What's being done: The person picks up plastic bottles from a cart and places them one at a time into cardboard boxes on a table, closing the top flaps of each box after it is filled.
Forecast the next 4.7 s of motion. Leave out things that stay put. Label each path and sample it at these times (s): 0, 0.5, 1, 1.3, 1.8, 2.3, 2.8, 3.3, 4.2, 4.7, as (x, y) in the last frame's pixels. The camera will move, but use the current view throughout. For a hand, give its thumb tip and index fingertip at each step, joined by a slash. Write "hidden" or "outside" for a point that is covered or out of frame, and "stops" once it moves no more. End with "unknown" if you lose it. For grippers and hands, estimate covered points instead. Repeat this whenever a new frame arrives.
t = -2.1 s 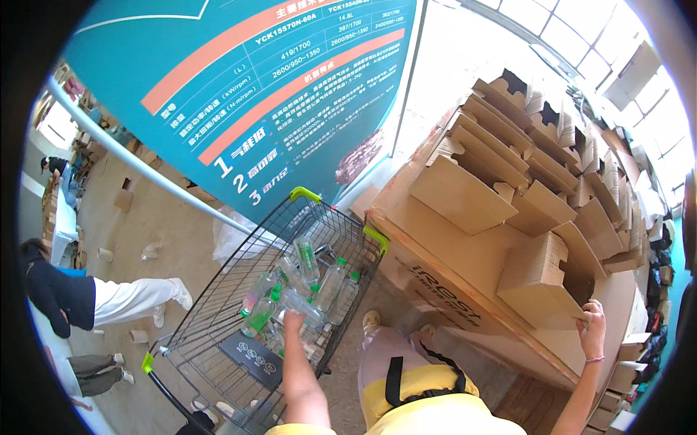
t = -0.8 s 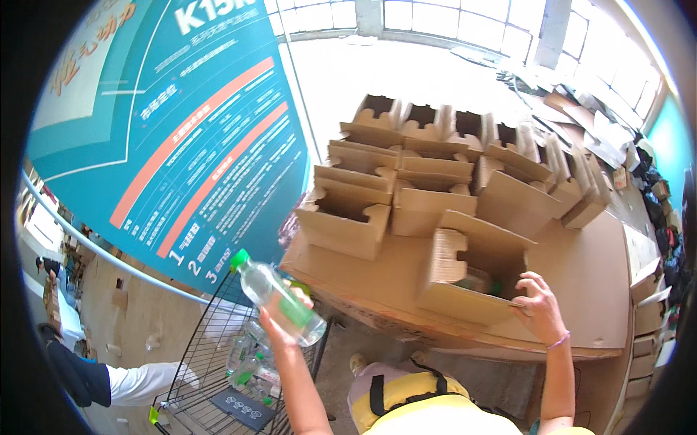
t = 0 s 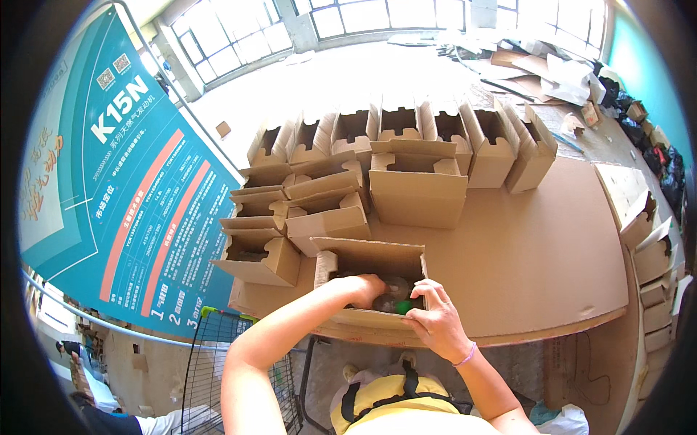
brown cardboard box: (370, 283) (370, 284) (375, 290) (389, 289) (370, 277) (347, 272) (348, 276) (448, 271) (505, 191) (507, 189)
clear bottle with green cap: (392, 298) (368, 287) hidden hidden hidden hidden hidden hidden hidden hidden
left hand: (369, 314)/(387, 295) (328, 315)/(324, 290) (347, 279)/(340, 241) (352, 320)/(366, 269) (342, 314)/(351, 269) (312, 314)/(313, 251) (301, 317)/(321, 259) (393, 308)/(425, 252) (483, 241)/(497, 212) (500, 302)/(509, 278)
right hand: (405, 324)/(414, 321) (417, 325)/(426, 295) (413, 299)/(440, 274) (421, 301)/(449, 287) (413, 277)/(419, 275) (390, 277)/(404, 269) (384, 287)/(404, 270) (486, 284)/(495, 269) (551, 210)/(546, 206) (629, 242)/(633, 232)

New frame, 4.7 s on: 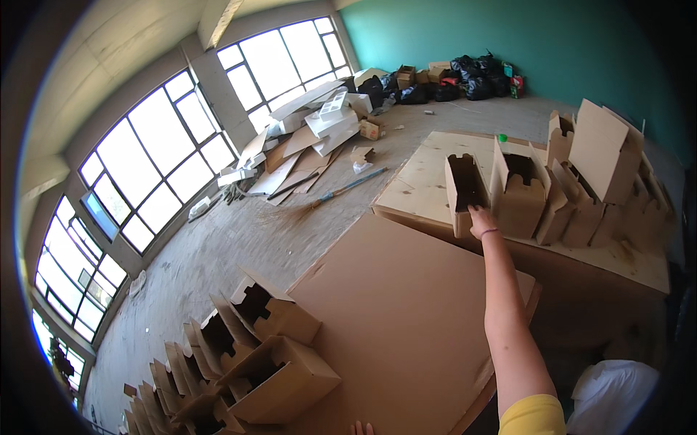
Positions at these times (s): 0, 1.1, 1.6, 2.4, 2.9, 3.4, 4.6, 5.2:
brown cardboard box: (466, 194) outside outside outside outside outside outside outside
right hand: (475, 222)/(468, 208) outside outside outside outside outside outside outside

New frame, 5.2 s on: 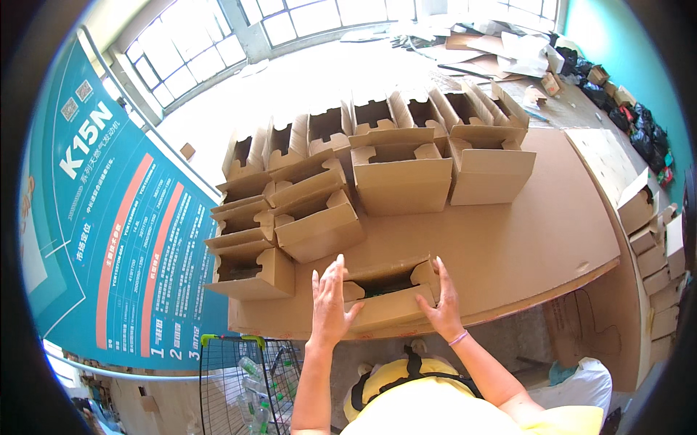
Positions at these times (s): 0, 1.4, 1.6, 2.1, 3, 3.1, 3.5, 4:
brown cardboard box: (389, 294) (320, 259) (325, 257) (324, 258) stops
brown cardboard box: hidden (650, 235) (650, 235) (654, 229) (622, 217) (567, 218) (400, 296) (405, 293)
left hand: (363, 303)/(349, 268) (304, 284)/(314, 258) (315, 274)/(319, 253) (486, 313)/(493, 287) (467, 325)/(473, 303) (455, 327)/(467, 311) (314, 385)/(311, 378) (294, 415)/(295, 419)
right hand: (418, 294)/(439, 259) (368, 299)/(371, 290) (486, 283)/(478, 280) (634, 239)/(643, 236) (585, 271)/(587, 274) (556, 282)/(558, 275) (472, 314)/(463, 297) (484, 297)/(480, 292)

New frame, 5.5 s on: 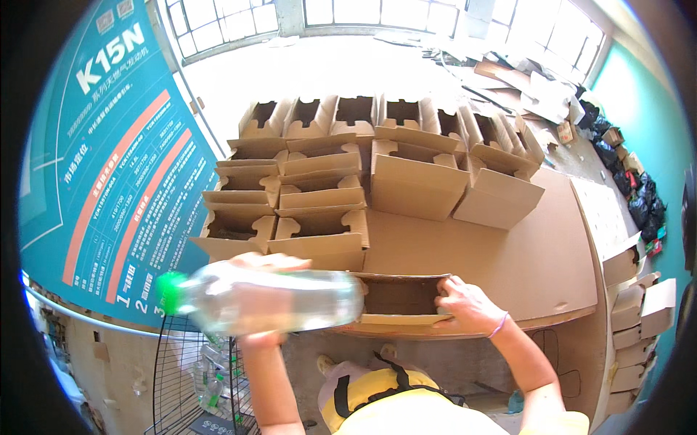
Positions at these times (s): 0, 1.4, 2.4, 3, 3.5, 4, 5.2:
brown cardboard box: (401, 299) (402, 290) (403, 285) (396, 286) (395, 288) (401, 289) (411, 217)
clear bottle with green cap: (261, 298) (400, 298) (402, 286) (402, 286) hidden hidden hidden
left hand: (282, 345)/(258, 260) (403, 306)/(398, 292) (341, 308)/(333, 270) (359, 299)/(334, 260) (362, 283)/(353, 256) (371, 309)/(373, 262) (373, 233)/(380, 200)
right hand: (438, 327)/(442, 305) (430, 317)/(440, 289) (441, 332)/(469, 292) (435, 307)/(443, 277) (428, 292)/(437, 266) (421, 318)/(438, 291) (430, 232)/(442, 228)

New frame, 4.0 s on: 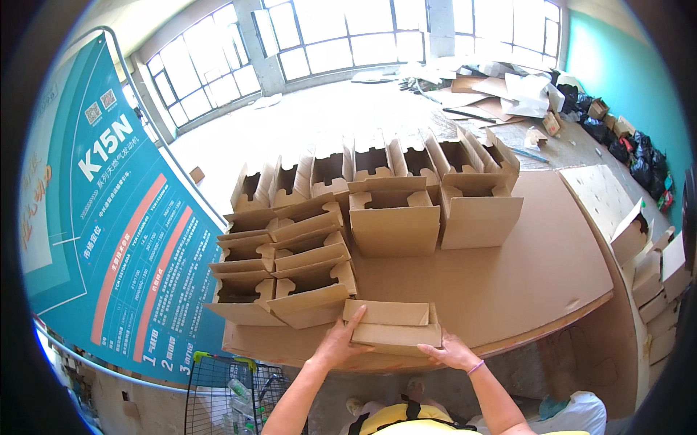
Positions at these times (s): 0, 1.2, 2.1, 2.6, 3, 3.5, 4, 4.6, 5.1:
brown cardboard box: (392, 326) (396, 258) (403, 256) stops
brown cardboard box: (675, 266) (675, 266) (675, 266) (679, 262) (681, 250) (495, 318) (380, 335) (376, 335) (424, 320)
left hand: (371, 348)/(365, 306) (366, 279)/(366, 249) (479, 344)/(490, 320) (472, 347)/(480, 320) (480, 346)/(487, 321) (423, 350)/(418, 315) (343, 372)/(331, 352) (294, 399)/(283, 388) outside/(251, 434)
right hand: (419, 349)/(436, 321) (419, 268)/(434, 260) (656, 300)/(661, 304) (674, 261)/(680, 259) (669, 282)/(667, 287) (526, 378)/(524, 370) (436, 355)/(430, 349) (437, 345)/(427, 334) (494, 319)/(486, 311)

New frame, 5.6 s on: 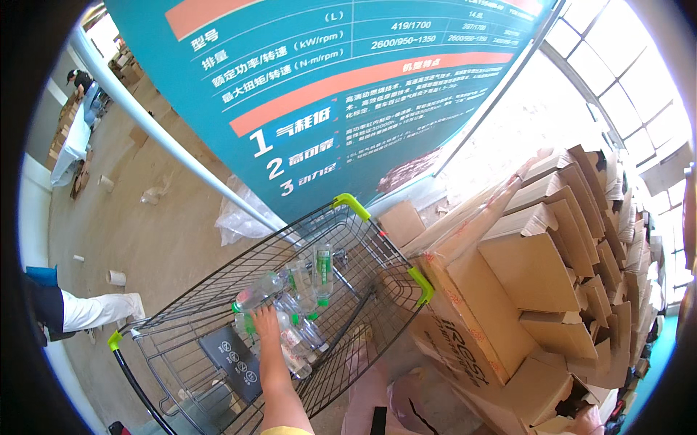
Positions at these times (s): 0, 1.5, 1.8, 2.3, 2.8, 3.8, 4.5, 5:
brown cardboard box: (550, 400) (569, 399) (567, 400) (569, 399) (573, 400) (568, 395) (552, 391) (553, 391)
clear bottle with green cap: (257, 322) (609, 426) (602, 423) (598, 407) (563, 389) hidden hidden hidden
clear bottle with green cap and label: (323, 273) (323, 273) (323, 273) (323, 273) hidden hidden (321, 269) (329, 290)
left hand: (272, 318)/(270, 309) (571, 434)/(602, 401) (563, 427)/(588, 398) (558, 408)/(578, 376) (533, 389)/(536, 370) (588, 351)/(599, 328) (330, 280)/(310, 266) (342, 297)/(326, 297)
right hand: (569, 416)/(573, 411) (544, 423)/(558, 406) (544, 423)/(564, 393) (549, 421)/(562, 404) (554, 421)/(560, 412) (556, 415)/(568, 403) (570, 425)/(574, 420) (566, 430)/(571, 422)

